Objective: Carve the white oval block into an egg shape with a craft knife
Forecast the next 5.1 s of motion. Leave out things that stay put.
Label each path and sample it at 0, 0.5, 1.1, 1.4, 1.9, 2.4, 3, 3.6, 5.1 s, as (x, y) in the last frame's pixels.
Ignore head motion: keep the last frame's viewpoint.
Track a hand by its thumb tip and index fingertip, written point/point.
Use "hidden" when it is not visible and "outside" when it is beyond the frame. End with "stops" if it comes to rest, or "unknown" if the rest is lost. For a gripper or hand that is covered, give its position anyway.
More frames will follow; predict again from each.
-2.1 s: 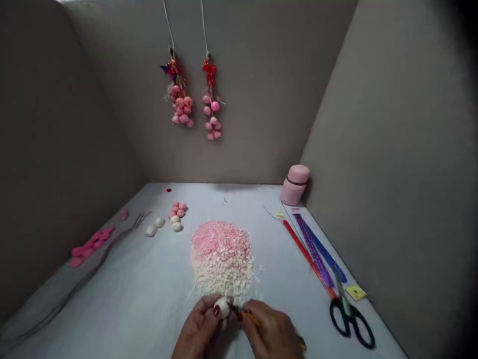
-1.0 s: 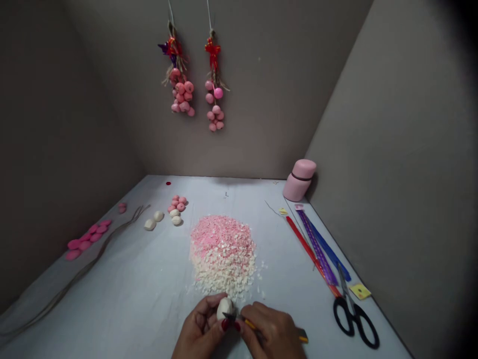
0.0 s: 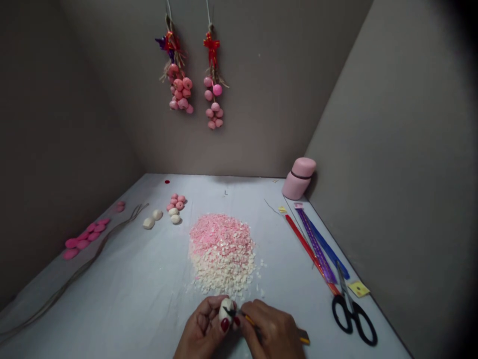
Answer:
white oval block: (227, 310) (224, 309) (222, 311) (226, 318) (222, 312) (228, 324) (222, 314) (224, 314) (214, 307)
yellow craft knife: (265, 327) (265, 323) (264, 329) (273, 314) (263, 327) (273, 314) (264, 326) (262, 330) (262, 317)
left hand: (226, 318)/(231, 304) (227, 317)/(228, 300) (227, 320)/(227, 306) (232, 327)/(231, 314) (226, 321)/(226, 305) (231, 328)/(230, 316) (230, 324)/(228, 311) (230, 323)/(227, 306) (207, 298)/(221, 295)
right hand: (241, 316)/(242, 331) (243, 310)/(244, 328) (241, 318)/(243, 334) (249, 298)/(249, 313) (242, 321)/(243, 335) (249, 302)/(248, 315) (243, 312)/(243, 325) (240, 321)/(239, 336) (241, 305)/(242, 314)

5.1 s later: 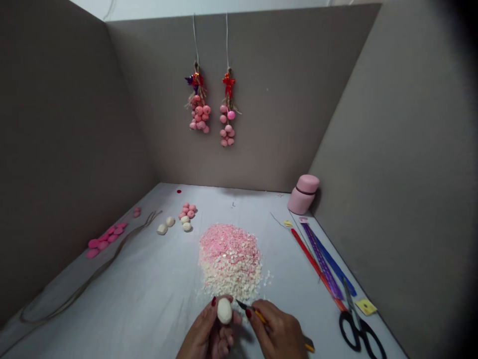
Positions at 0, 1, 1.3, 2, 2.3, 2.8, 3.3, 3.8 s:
white oval block: (225, 310) (224, 288) (226, 296) (225, 282) (226, 278) (208, 290) (211, 285) (203, 288)
yellow craft knife: (270, 325) (257, 320) (237, 329) (229, 320) (229, 304) (226, 297) (223, 291) (222, 296)
left hand: (219, 300)/(231, 300) (225, 298)/(224, 272) (223, 311)/(220, 269) (218, 233)/(220, 226) (206, 224)/(206, 218) (200, 283)/(205, 283) (194, 254)/(199, 251) (202, 294)/(209, 289)
right hand: (250, 310)/(250, 323) (249, 282)/(241, 286) (227, 276)/(228, 296) (229, 281)/(226, 286) (232, 277)/(228, 284) unknown

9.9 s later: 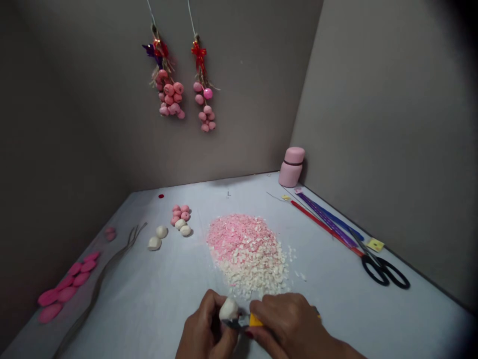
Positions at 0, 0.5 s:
yellow craft knife: (266, 322) (269, 307)
right hand: (251, 325)/(259, 329) (252, 303)/(261, 316)

